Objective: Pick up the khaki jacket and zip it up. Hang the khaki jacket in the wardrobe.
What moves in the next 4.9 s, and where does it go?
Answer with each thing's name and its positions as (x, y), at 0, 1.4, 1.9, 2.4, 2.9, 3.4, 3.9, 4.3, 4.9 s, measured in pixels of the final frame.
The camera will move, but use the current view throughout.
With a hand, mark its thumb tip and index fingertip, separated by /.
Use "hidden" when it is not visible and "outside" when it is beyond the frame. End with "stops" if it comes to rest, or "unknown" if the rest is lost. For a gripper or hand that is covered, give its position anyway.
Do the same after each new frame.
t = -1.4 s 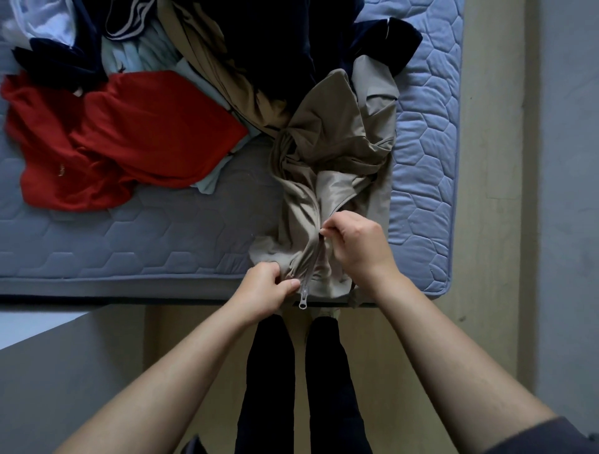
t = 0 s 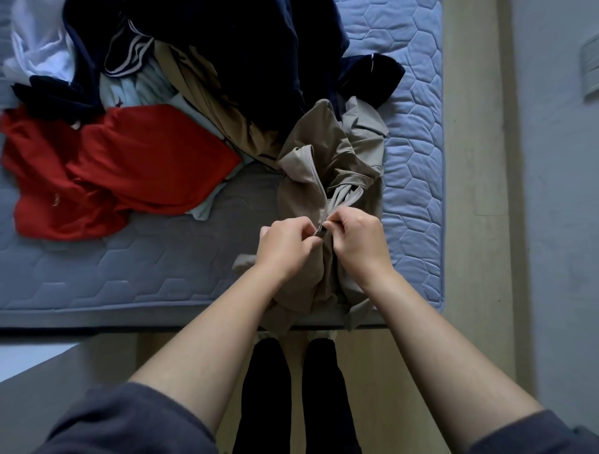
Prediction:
khaki jacket: (326, 206) (344, 220) (332, 233) (330, 220) (315, 224) (298, 285) hidden hidden hidden
left hand: (321, 233)/(316, 234) (329, 204)/(328, 205) (312, 197)/(322, 202) (322, 204)/(315, 200) (284, 187)/(308, 188) (204, 142)/(248, 151) unknown
right hand: (328, 220)/(331, 224) (347, 243)/(349, 245) (331, 220)/(344, 225) (361, 146)/(338, 96) (332, 220)/(318, 232) (390, 238)/(401, 208) unknown

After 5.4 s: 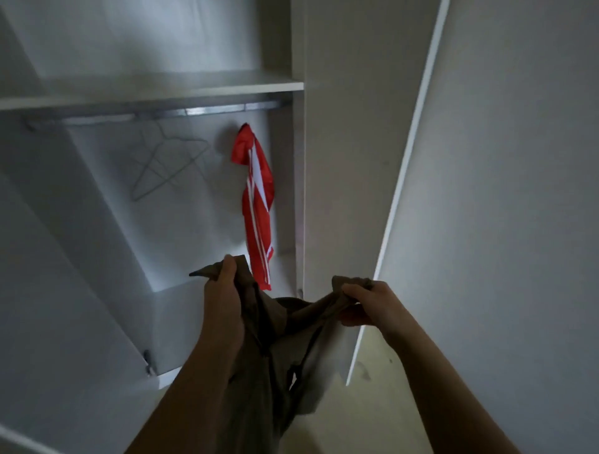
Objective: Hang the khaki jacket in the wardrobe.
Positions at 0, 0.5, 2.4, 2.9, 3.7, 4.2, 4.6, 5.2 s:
khaki jacket: (271, 356) (205, 252) hidden (169, 223) (169, 255) (195, 253) (214, 240) (201, 236)
white wire hanger: (199, 167) (199, 167) hidden (222, 157) (218, 186) (231, 183) (257, 168) (238, 194)
left hand: (229, 257)/(246, 270) (154, 187)/(165, 193) unknown
right hand: (342, 288)/(339, 293) (247, 227)/(255, 232) unknown

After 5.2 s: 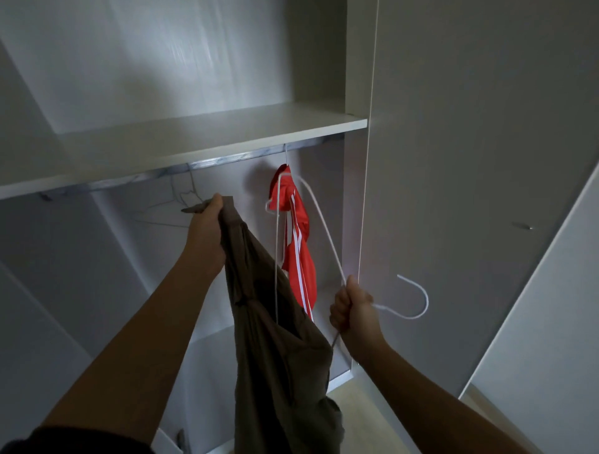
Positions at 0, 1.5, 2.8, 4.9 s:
khaki jacket: (279, 351) (287, 344) (303, 332) (263, 233)
white wire hanger: (318, 281) (332, 298) (335, 256) (260, 184)
left hand: (219, 194)/(235, 203) (220, 233)/(228, 222) (258, 237)/(269, 231) (230, 213)/(227, 215)
right hand: (347, 277)/(349, 304) (326, 293)/(337, 310) (328, 242)/(326, 252) (252, 175)/(251, 177)

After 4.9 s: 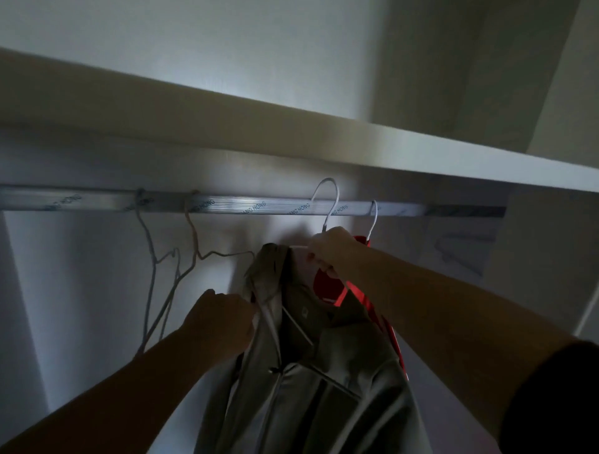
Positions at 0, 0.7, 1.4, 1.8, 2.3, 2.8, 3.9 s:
khaki jacket: (314, 374) (337, 388) (326, 384) (325, 389) (326, 407) (314, 397) (315, 389)
white wire hanger: (316, 262) (317, 277) (314, 269) stops
left hand: (250, 311)/(242, 310) (281, 357)/(278, 356) (284, 349)/(283, 358) (286, 357)/(292, 365) (274, 402)/(277, 418) (263, 416)/(268, 429) (299, 359)/(284, 353)
right hand: (311, 245)/(312, 249) (318, 262)/(316, 265) (357, 368)/(348, 352) (371, 377)/(351, 348) (301, 400)/(301, 417) (279, 405)/(282, 409) (303, 308)/(298, 316)

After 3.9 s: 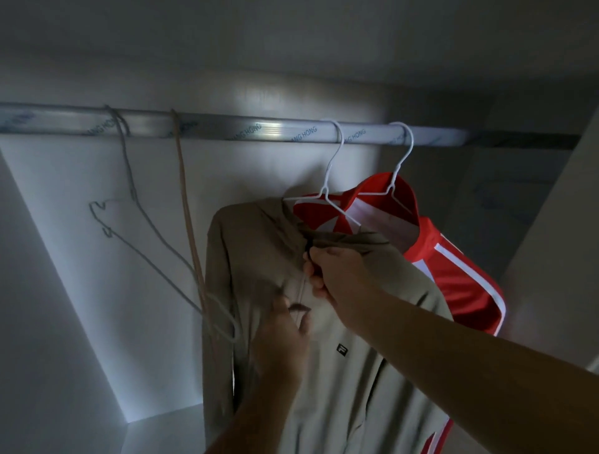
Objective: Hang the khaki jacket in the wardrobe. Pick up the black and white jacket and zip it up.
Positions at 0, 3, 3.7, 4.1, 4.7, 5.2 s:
khaki jacket: (323, 337) (338, 342) (388, 420) outside hidden hidden
left hand: (308, 306)/(292, 299) (293, 206)/(282, 215) (357, 401)/(370, 408) outside unknown
right hand: (309, 253)/(303, 260) (370, 295)/(372, 299) outside/(431, 453) unknown

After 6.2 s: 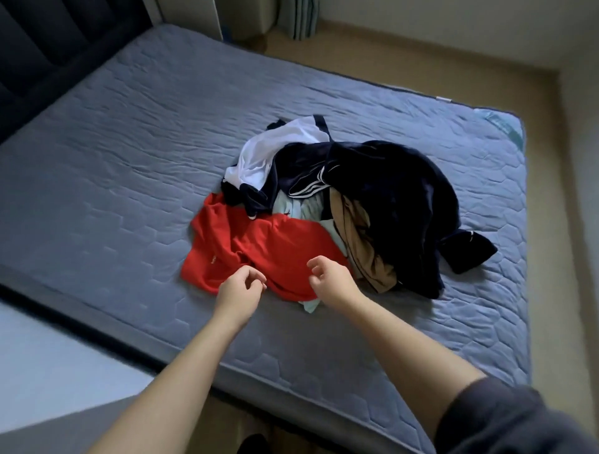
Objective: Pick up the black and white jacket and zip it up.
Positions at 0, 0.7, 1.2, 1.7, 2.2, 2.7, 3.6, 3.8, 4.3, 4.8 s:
black and white jacket: (262, 164) (262, 164) (259, 187) (260, 234) (308, 244) (368, 327) (540, 330) (504, 379) (507, 397) (506, 399)
left hand: (255, 284)/(265, 282) (262, 216)/(256, 192) (249, 225)/(252, 231) (276, 308)/(275, 306) (250, 214)/(256, 218) (594, 151)/(562, 147) unknown
right hand: (313, 274)/(307, 261) (285, 270)/(287, 238) (291, 254)/(294, 241) (284, 260)/(280, 261) (379, 213)/(376, 202) outside/(564, 186) outside outside unknown

